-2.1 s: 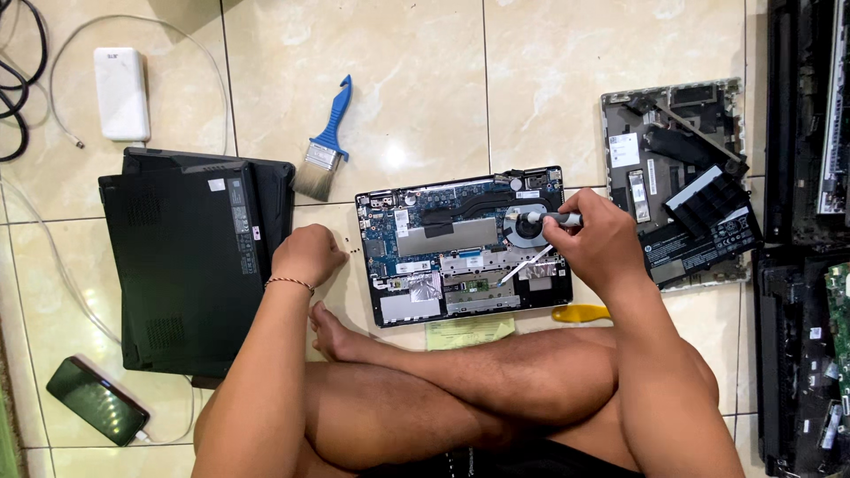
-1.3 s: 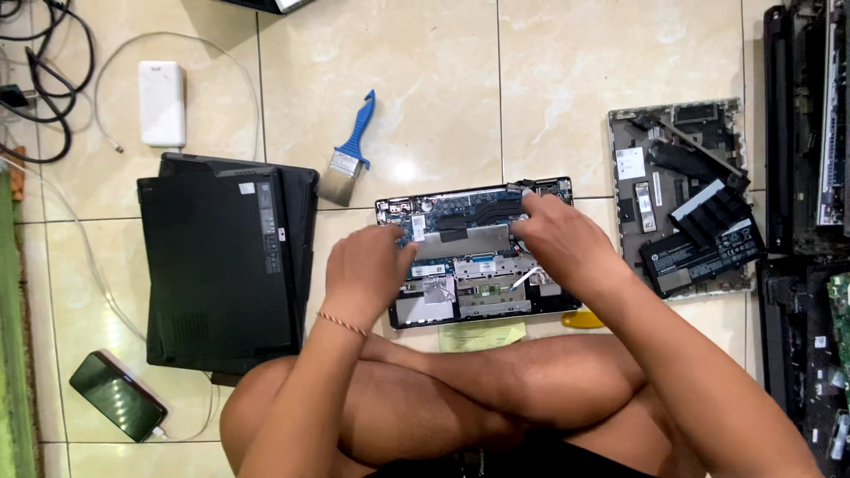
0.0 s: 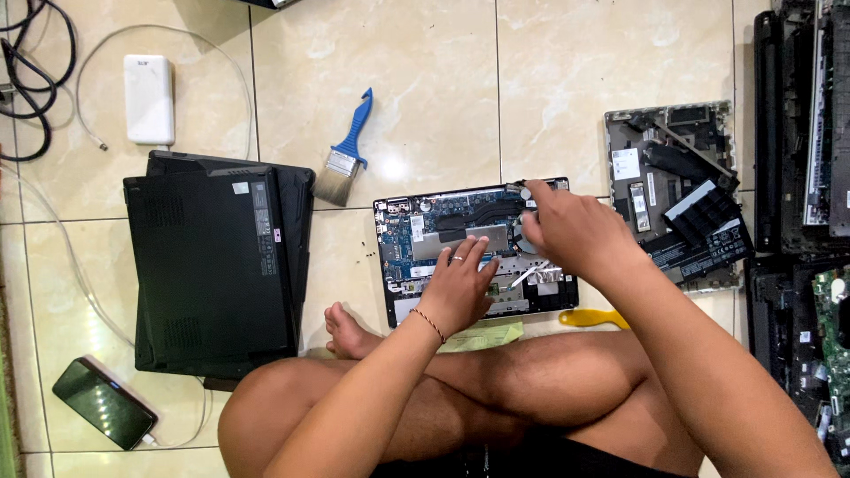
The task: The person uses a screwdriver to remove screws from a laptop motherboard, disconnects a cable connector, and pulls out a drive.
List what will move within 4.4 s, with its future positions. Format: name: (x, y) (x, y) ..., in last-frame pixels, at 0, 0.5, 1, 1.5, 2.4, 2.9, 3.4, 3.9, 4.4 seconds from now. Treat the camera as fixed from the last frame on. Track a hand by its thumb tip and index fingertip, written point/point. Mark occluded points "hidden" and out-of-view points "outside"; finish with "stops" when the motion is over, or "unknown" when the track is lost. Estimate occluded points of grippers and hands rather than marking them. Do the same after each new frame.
black and silver screwdriver: (526, 195) (528, 196) (541, 219) (568, 246) (564, 258) (537, 242) (523, 228) (529, 228) (535, 230)
left hand: (489, 304)/(496, 265) (487, 280)/(494, 250) (479, 236)/(485, 230) (365, 243)/(366, 246) (359, 251)/(355, 247) (368, 222)/(366, 225) (464, 246)/(468, 235) (460, 259)/(465, 239) (432, 227)/(439, 214)
right hand: (531, 213)/(531, 190) (538, 222)/(542, 210) (556, 218)/(561, 211) (563, 247)/(570, 244) (560, 255)/(567, 252) (544, 261)/(547, 255) (535, 263)/(521, 235) (548, 260)/(529, 225) (549, 259)/(540, 233)

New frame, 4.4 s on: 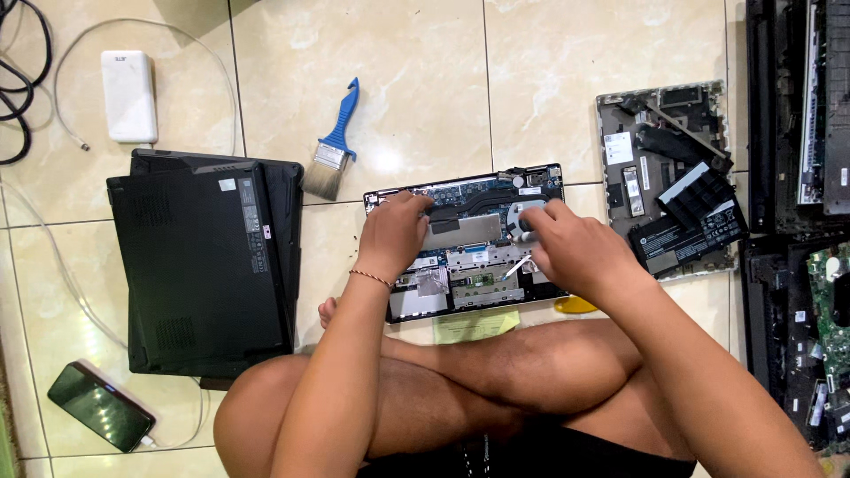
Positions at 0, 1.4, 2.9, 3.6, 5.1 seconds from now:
black and silver screwdriver: (526, 219) (551, 196) (594, 153) (563, 179) (562, 169)
left hand: (423, 219)/(430, 205) (348, 237)/(350, 230) (432, 244)/(427, 198) (439, 250)/(432, 211) (444, 262)/(451, 206)
right hand: (541, 248)/(532, 222) (569, 198)/(577, 194) (622, 157)/(620, 155) (550, 204)/(559, 190) (565, 191)/(572, 190)

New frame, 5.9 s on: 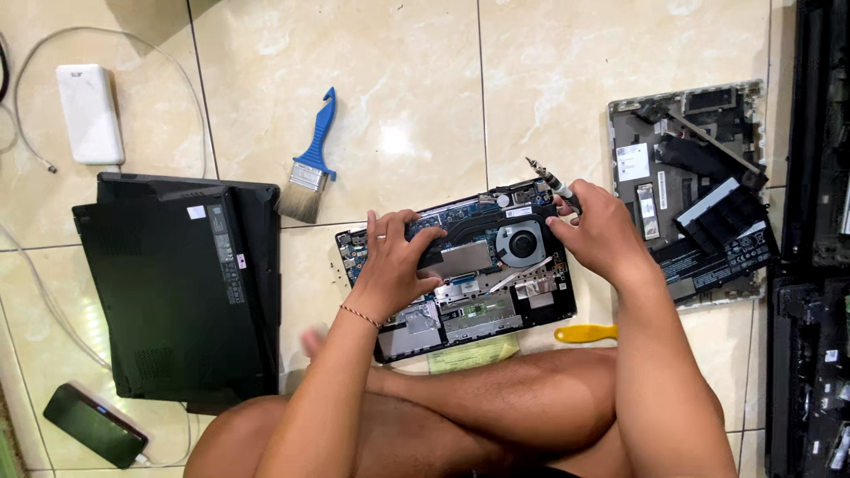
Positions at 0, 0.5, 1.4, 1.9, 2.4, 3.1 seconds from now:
black and silver screwdriver: (556, 186) (570, 175) (591, 170) stops
left hand: (435, 283)/(441, 231) (338, 233)/(340, 228) (341, 243)/(353, 248) stops
right hand: (553, 222)/(567, 216) (556, 212)/(564, 209) (574, 212)/(591, 208) stops

